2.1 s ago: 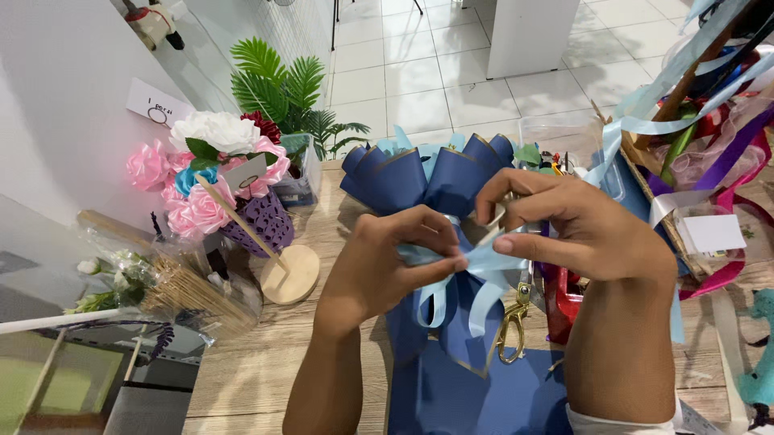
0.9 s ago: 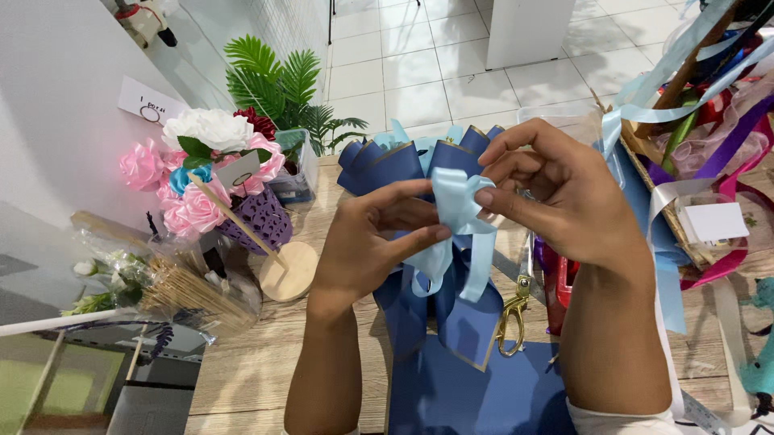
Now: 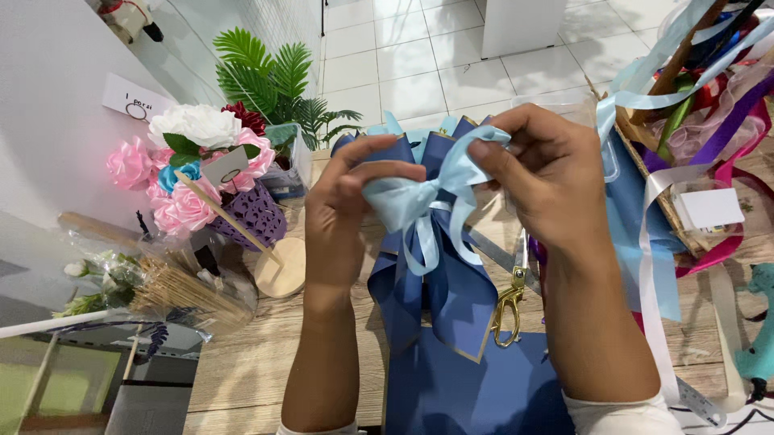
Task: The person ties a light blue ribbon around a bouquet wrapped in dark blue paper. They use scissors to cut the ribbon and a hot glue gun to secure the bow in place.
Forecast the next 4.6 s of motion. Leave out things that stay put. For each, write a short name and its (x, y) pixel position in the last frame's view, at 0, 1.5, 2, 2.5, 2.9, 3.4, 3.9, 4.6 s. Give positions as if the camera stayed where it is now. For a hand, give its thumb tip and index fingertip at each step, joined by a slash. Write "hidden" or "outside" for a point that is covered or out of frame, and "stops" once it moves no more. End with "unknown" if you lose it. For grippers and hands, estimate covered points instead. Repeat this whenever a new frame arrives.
light blue ribbon bow: (433, 190) (515, 127) (585, 93) (520, 208) (511, 245) (465, 347) (458, 412) (441, 408)
left hand: (348, 182)/(394, 145) (401, 199)/(393, 165) (370, 241)/(375, 242) (333, 222)/(339, 226) (278, 244)/(296, 219) (323, 228)/(313, 203) (427, 314)/(437, 307) (401, 323)/(407, 294)
right hand: (472, 144)/(481, 143) (529, 118)/(544, 119) (600, 89)/(629, 84) (527, 199)/(543, 193) (522, 241)/(539, 230) (486, 346)/(502, 347) (456, 324)/(450, 315) (449, 340)/(453, 350)

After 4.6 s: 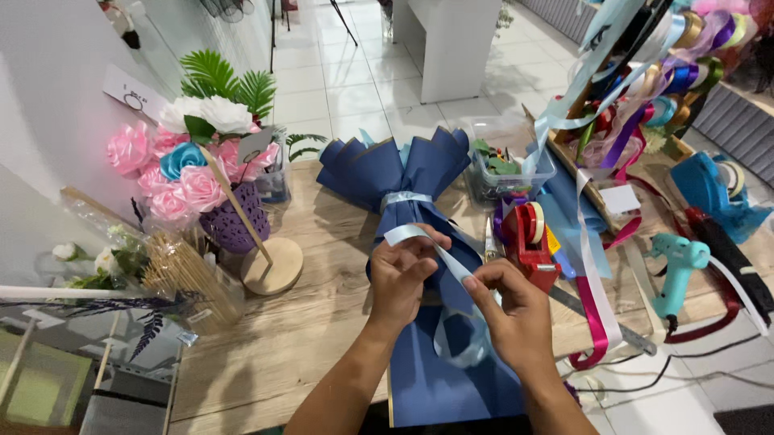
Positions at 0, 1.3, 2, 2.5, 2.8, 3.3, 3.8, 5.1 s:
light blue ribbon bow: (469, 331) (388, 310) (386, 278) (399, 262) (401, 262) (397, 266) (363, 246) (363, 239)
gold-handled scissors: (490, 244) (498, 260) (513, 73) (455, 96) (472, 85) (471, 92) (421, 153) (424, 170)
left hand: (435, 260)/(432, 243) (442, 176)/(437, 164) (424, 158)/(425, 128) (434, 160)/(434, 129) (442, 161)/(438, 124) (435, 172)/(443, 168) (354, 131)/(341, 107) (373, 144)/(358, 109)
right hand: (468, 278)/(470, 288) (495, 293)/(510, 286) (465, 160)/(480, 152) (431, 159)/(431, 152) (441, 159)/(450, 152) (436, 154)/(453, 156) (434, 189)/(463, 195) (449, 206)/(491, 194)

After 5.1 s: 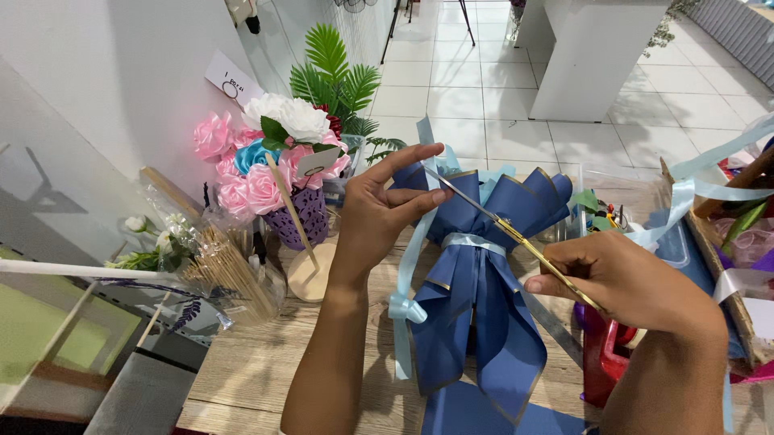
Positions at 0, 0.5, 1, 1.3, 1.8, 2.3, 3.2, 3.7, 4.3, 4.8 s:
light blue ribbon bow: (405, 306) (399, 303) (401, 303) (399, 302) (425, 302) (435, 305) (454, 266) (465, 209) (561, 181) (612, 179)
gold-handled scissors: (505, 227) (504, 226) (506, 229) (507, 225) (573, 151) (539, 158) (740, 121) (563, 147) (627, 130) (683, 122)
left hand: (446, 196)/(439, 150) (442, 194)/(437, 150) (448, 197)/(442, 154) (447, 198)/(439, 147) (509, 245)/(506, 168) (524, 256)/(513, 163) (477, 230)/(480, 205) (441, 171)/(456, 142) (470, 187)/(469, 154) (506, 236)/(505, 247)
right hand: (525, 282)/(588, 285) (525, 282)/(590, 275) (524, 282)/(590, 278) (526, 283)/(587, 280) (549, 214)/(526, 214) (513, 222)/(513, 238) (668, 155)/(664, 166) (527, 210)/(520, 202) (558, 184)/(568, 184) (610, 177)/(617, 181)

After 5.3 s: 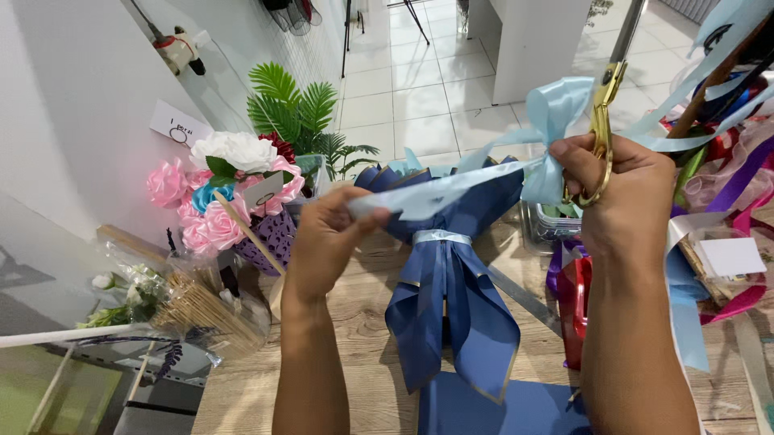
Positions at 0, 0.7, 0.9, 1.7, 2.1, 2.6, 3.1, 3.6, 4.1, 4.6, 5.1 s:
light blue ribbon bow: (550, 147) (442, 213) (440, 222) (411, 307) (410, 307) (387, 304) (331, 290) (345, 307) (358, 295) stops
gold-handled scissors: (608, 87) (453, 158) (444, 168) (489, 136) (493, 132) (481, 145) (423, 212) (423, 209) stops
left hand: (386, 212)/(384, 209) (294, 190)/(306, 184) (328, 185)/(324, 178) (464, 221)/(439, 194) (469, 222)/(455, 202) (392, 194)/(384, 192) (321, 184)/(309, 176) (329, 184)/(295, 172) (331, 184)/(295, 174) (330, 183)/(290, 177) (336, 188)/(299, 176)
right hand: (556, 143)/(562, 149) (449, 209)/(452, 208) (446, 222)/(453, 226) (463, 205)/(474, 196) (464, 203)/(477, 195) (473, 216)/(470, 225) (441, 273)/(495, 257) (446, 266)/(500, 250) (447, 263)/(501, 250) (450, 262)/(502, 252) (452, 261)/(509, 248)

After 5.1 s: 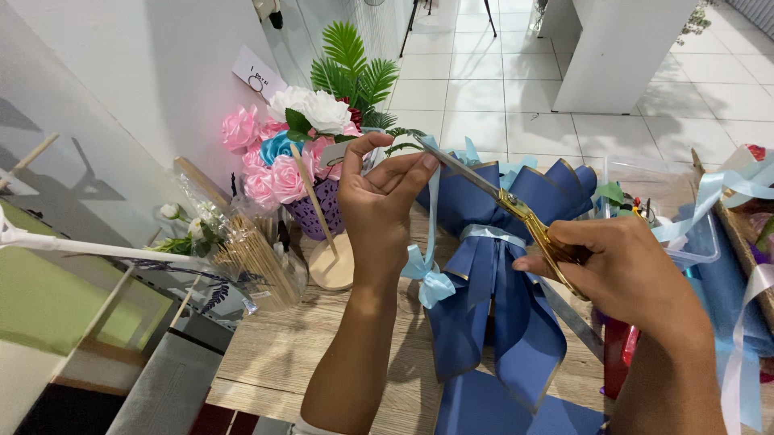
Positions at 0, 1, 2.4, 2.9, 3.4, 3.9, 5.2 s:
light blue ribbon bow: (427, 274) (429, 272) (430, 270) (428, 274) (418, 292) (448, 285) (537, 234)
gold-handled scissors: (509, 203) (505, 215) (521, 218) (574, 188) (635, 329) (571, 353) (579, 357)
left hand: (427, 162)/(388, 143) (422, 161)/(386, 140) (421, 159)/(383, 141) (427, 158)/(410, 146) (499, 232)/(506, 231) (489, 257)/(506, 228) (524, 209)/(521, 196)
right hand: (522, 262)/(594, 260) (521, 282)/(574, 282) (537, 283)/(602, 279) (572, 265)/(634, 281) (618, 360)/(646, 388) (577, 380)/(584, 385) (572, 258)/(581, 231)

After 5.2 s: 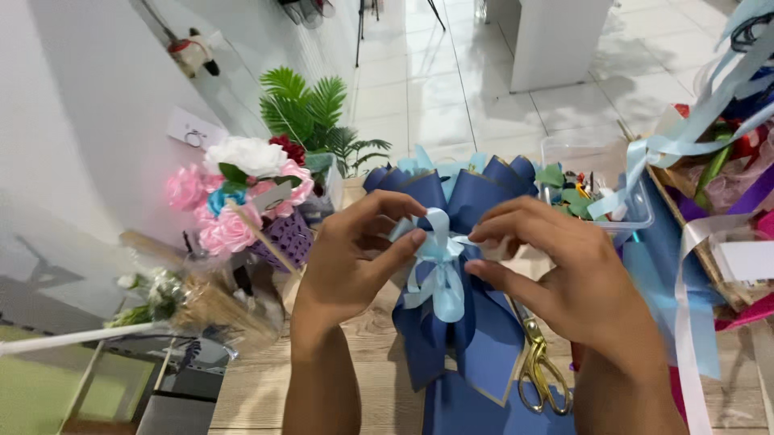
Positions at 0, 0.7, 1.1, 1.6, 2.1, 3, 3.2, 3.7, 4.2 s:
light blue ribbon bow: (438, 254) (438, 226) (441, 208) (464, 235) (437, 207) (450, 208) (459, 210) (525, 256) (703, 428)
left hand: (423, 232)/(422, 219) (385, 226)/(386, 154) (442, 222)/(426, 192) (453, 234)/(449, 206) (436, 203)/(407, 181) (454, 234)/(428, 174) (455, 213)/(437, 192) (521, 254)/(507, 224) (702, 430)/(679, 373)
right hand: (469, 270)/(473, 244) (473, 241)/(477, 227) (528, 206)/(500, 203) (517, 231)/(518, 245) (480, 229)/(482, 179) (492, 196)/(513, 161) (501, 206)/(525, 159) (668, 224)/(638, 237) outside

